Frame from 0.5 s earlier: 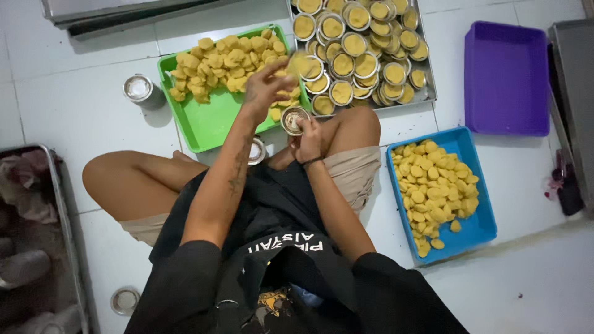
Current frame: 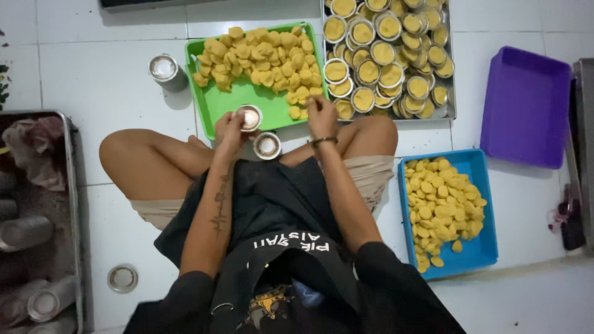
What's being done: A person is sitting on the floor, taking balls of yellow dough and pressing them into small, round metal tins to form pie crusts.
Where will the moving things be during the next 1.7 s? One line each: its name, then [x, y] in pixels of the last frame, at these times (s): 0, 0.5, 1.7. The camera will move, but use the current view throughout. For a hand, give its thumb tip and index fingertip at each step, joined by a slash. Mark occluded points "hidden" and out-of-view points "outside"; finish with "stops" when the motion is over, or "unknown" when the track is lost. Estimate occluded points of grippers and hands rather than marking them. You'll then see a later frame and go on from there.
small round metal tin: [249, 118] [250, 115] [272, 131]
left hand: [243, 112]/[243, 116] [248, 115]/[245, 114] [270, 113]/[276, 122]
right hand: [309, 96]/[308, 102] [299, 91]/[305, 82] [273, 126]/[280, 128]

